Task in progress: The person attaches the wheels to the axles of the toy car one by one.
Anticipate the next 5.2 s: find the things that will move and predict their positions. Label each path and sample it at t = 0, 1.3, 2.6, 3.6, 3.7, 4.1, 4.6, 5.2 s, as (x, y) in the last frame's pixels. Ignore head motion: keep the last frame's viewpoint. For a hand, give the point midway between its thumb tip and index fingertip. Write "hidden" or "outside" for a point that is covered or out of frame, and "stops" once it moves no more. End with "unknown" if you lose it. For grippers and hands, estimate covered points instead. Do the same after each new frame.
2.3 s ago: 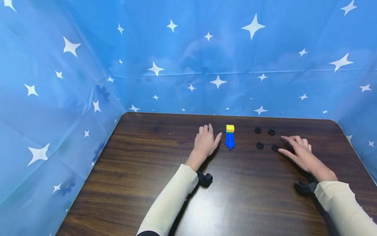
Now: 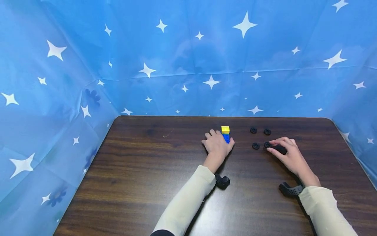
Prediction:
blue and yellow toy car: (226, 134) (229, 133) (232, 139) (235, 142) stops
black toy wheel: (267, 145) (256, 139) (245, 136) (242, 136) (242, 136) (242, 138) (242, 140) (242, 141)
left hand: (217, 135) (223, 136) (225, 138) (229, 143) (229, 143) stops
right hand: (259, 144) (248, 139) (238, 137) (235, 137) (235, 137) (234, 137) (235, 139) (235, 140)

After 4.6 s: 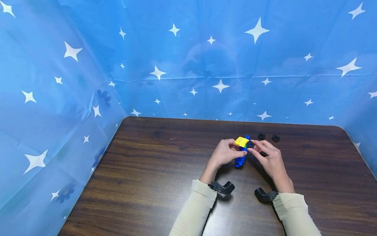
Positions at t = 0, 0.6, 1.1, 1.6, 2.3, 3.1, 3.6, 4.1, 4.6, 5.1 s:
blue and yellow toy car: (242, 148) (243, 149) (241, 150) (243, 150) (239, 147) (237, 146) stops
black toy wheel: (250, 145) (251, 146) (249, 147) (249, 146) (245, 142) (243, 141) (242, 140) stops
left hand: (236, 149) (236, 150) (235, 152) (236, 151) (232, 148) (231, 147) stops
right hand: (242, 143) (243, 145) (242, 146) (242, 145) (248, 144) (261, 143) (259, 147) (256, 149) stops

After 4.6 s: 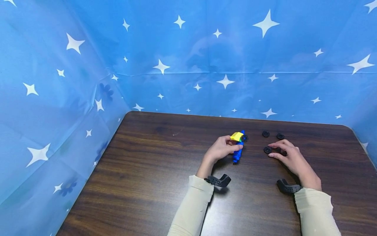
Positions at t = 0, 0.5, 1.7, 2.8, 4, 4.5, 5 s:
black toy wheel: (267, 150) (267, 151) (268, 150) (268, 148) (264, 148) (260, 149) (256, 150)
right hand: (259, 147) (259, 147) (260, 147) (260, 146) (256, 147) (253, 148) (249, 149)

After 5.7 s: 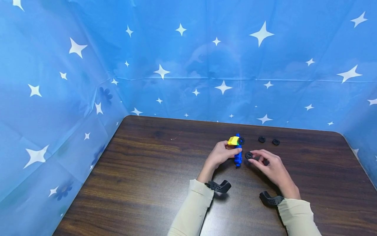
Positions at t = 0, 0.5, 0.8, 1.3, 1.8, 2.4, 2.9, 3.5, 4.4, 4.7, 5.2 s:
black toy wheel: (249, 155) (246, 156) (245, 157) (242, 158) stops
right hand: (242, 154) (239, 155) (238, 155) (236, 157) stops

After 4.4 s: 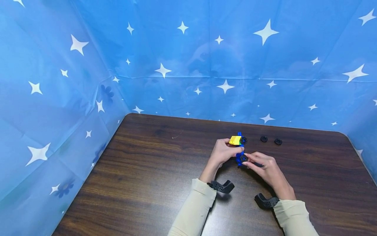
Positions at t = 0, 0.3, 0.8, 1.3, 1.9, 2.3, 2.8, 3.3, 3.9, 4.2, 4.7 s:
blue and yellow toy car: (239, 147) (239, 147) (238, 146) (236, 146) (236, 146) (236, 146) (240, 148) (242, 153) (242, 148) (240, 146) (239, 144)
black toy wheel: (243, 159) (244, 158) (242, 158) (241, 157) (241, 157) (242, 155) (247, 152) (248, 152) (246, 140) (243, 138) (240, 135)
left hand: (233, 144) (232, 143) (230, 143) (230, 143) (231, 143) (229, 137) (235, 146) (237, 151) (236, 146) (235, 145) (232, 143)
right hand: (237, 157) (238, 156) (236, 156) (234, 155) (234, 156) (234, 153) (238, 150) (241, 150) (246, 148) (248, 148) (251, 148)

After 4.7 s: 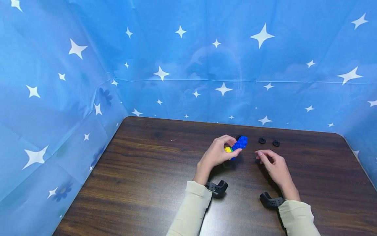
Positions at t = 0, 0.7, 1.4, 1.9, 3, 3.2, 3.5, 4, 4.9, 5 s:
black toy wheel: (239, 137) (233, 137) (232, 137) stops
right hand: (249, 150) (256, 150) (263, 150) (266, 150) (269, 148) (270, 147) (271, 147) (274, 145) stops

